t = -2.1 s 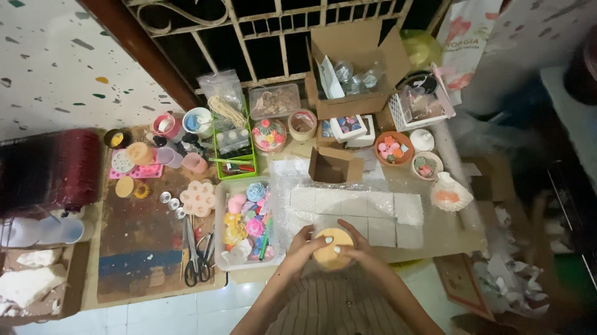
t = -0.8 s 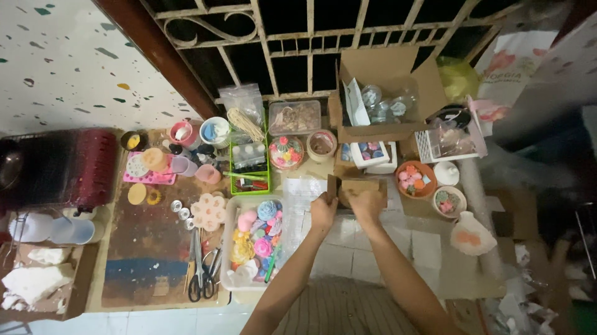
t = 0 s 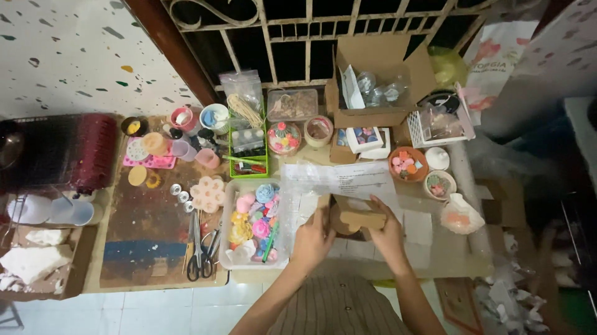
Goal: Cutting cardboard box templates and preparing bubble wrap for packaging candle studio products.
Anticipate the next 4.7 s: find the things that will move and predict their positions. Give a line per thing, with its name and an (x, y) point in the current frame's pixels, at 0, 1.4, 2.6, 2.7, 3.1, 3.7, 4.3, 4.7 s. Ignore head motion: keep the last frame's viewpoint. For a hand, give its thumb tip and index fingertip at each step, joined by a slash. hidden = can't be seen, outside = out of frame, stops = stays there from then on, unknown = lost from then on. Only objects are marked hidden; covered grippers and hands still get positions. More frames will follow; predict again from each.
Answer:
small brown cardboard box: (353, 218) (348, 205) (344, 213) (343, 213) (342, 214) (341, 214) (391, 165) (474, 216)
left hand: (332, 227)/(325, 209) (343, 225)/(336, 199) (321, 221)/(317, 219) (320, 222)/(316, 220) (319, 222)/(316, 222) (319, 223)/(313, 225) (302, 222)/(285, 209) (304, 211)/(278, 189)
right hand: (365, 218)/(373, 197) (365, 194)/(358, 182) (346, 232)/(343, 207) (346, 234)/(343, 207) (353, 231)/(358, 231) (344, 241)/(365, 226) (391, 179)/(415, 158) (468, 233)/(525, 222)

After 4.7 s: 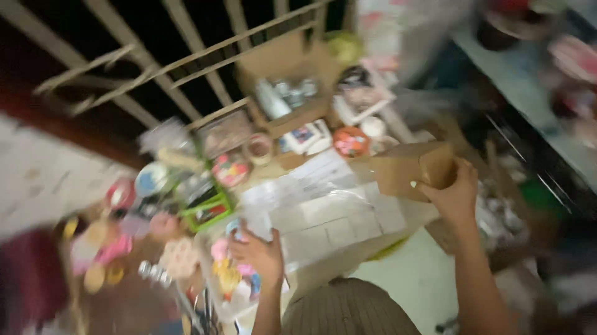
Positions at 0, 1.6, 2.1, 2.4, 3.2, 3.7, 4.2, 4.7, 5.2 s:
clear bubble wrap sheet: (331, 219) (331, 219) (331, 219) (331, 219) (331, 219) (331, 219) (331, 219) (358, 206) (359, 236)
left hand: (274, 231)/(240, 223) outside unknown

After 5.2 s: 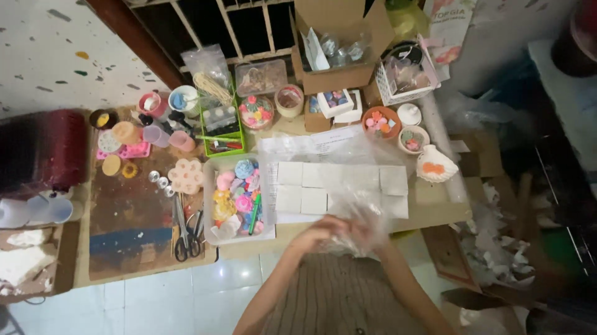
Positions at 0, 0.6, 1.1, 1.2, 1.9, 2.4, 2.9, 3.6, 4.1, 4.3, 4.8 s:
clear bubble wrap sheet: (359, 212) (340, 188) (342, 189) (343, 188) (338, 195) (338, 195) (336, 195) (336, 193) (336, 189) stops
large black-handled scissors: (184, 230) (184, 230) (184, 225) (182, 220) (395, 249) (394, 247) (376, 244) (364, 239) stops
left hand: (325, 233)/(338, 223) (210, 216)/(204, 216) (203, 234)/(176, 237) (205, 233)/(182, 233) (391, 270)/(395, 249) (363, 239)/(366, 236) (331, 206)/(327, 206) (328, 204)/(326, 201) (327, 202)/(326, 201) (324, 200)/(324, 199) (321, 197)/(322, 196)
right hand: (365, 219)/(358, 212) (375, 193)/(377, 196) (397, 212)/(400, 212) (386, 213)/(389, 208) (392, 273)/(394, 263) (399, 266)/(405, 258) (384, 261)/(398, 239) (373, 257)/(382, 250) (371, 256)/(382, 248) (372, 257)/(382, 246) (377, 259)/(390, 256)

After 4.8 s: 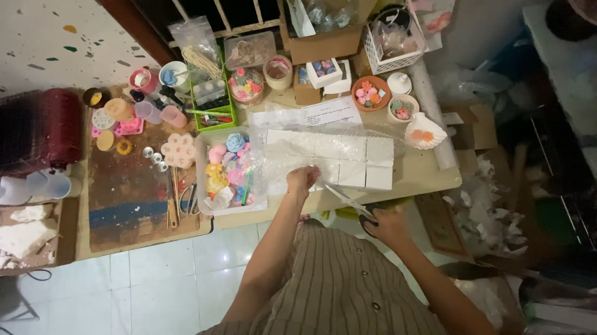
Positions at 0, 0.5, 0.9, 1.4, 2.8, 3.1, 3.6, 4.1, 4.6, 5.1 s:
clear bubble wrap sheet: (324, 155) (324, 156) (309, 141) (294, 160) (317, 117) (298, 108) (392, 87) (582, 2) (580, 49) outside
large black-handled scissors: (355, 206) (361, 207) (344, 204) (405, 192) (390, 196) stops
left hand: (311, 168)/(313, 166) (310, 168)/(312, 167) (294, 139)/(299, 137) (284, 179)/(285, 178) (323, 168)/(312, 150) (335, 153)/(324, 131) (447, 132)/(448, 116) (515, 43)/(483, 15) (551, 39)/(514, 23) (586, 38)/outside
right hand: (365, 224)/(377, 220) (373, 225)/(383, 214) (357, 222)/(366, 208) (400, 207)/(412, 214) (398, 138)/(395, 131) (357, 169)/(367, 160) (471, 130)/(488, 118) outside outside outside

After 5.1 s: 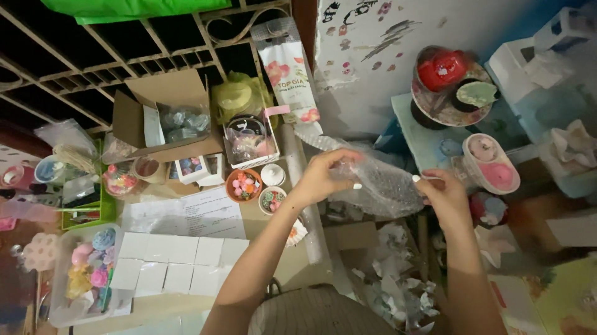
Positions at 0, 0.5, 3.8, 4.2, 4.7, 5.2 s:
clear bubble wrap sheet: (375, 179) (367, 198) hidden hidden hidden hidden
large black-handled scissors: (271, 290) (271, 290) (271, 290) (271, 290) (272, 278) (286, 325)
left hand: (354, 182)/(359, 157) (358, 197)/(392, 164) (283, 278)/(287, 280) (184, 284)/(163, 263) (195, 286)/(177, 265) (236, 250)/(238, 239)
right hand: (421, 181)/(425, 173) (426, 185)/(418, 181) (346, 191)/(346, 185) (285, 262)/(284, 256) (263, 293)/(278, 286) outside

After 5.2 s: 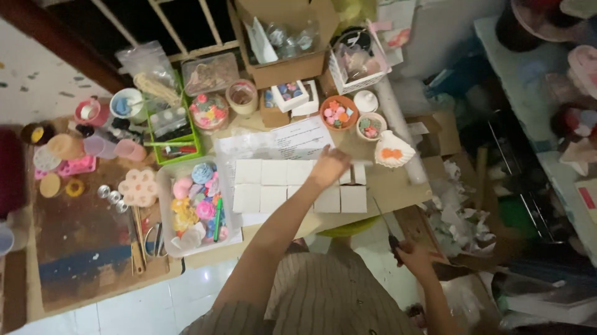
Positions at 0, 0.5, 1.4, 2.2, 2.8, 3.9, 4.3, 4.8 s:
large black-handled scissors: (393, 240) (408, 218) (370, 210) (353, 175) (357, 174) (356, 168) (355, 169) (363, 171)
left hand: (349, 170)/(347, 160) (344, 151)/(346, 146) (324, 216)/(320, 169) stops
right hand: (395, 248)/(396, 250) (415, 231)/(417, 228) (376, 197)/(374, 236) (353, 158)/(364, 194) (356, 160)/(368, 185) (356, 155)/(364, 172) (355, 159)/(369, 177) (362, 161)/(376, 175)

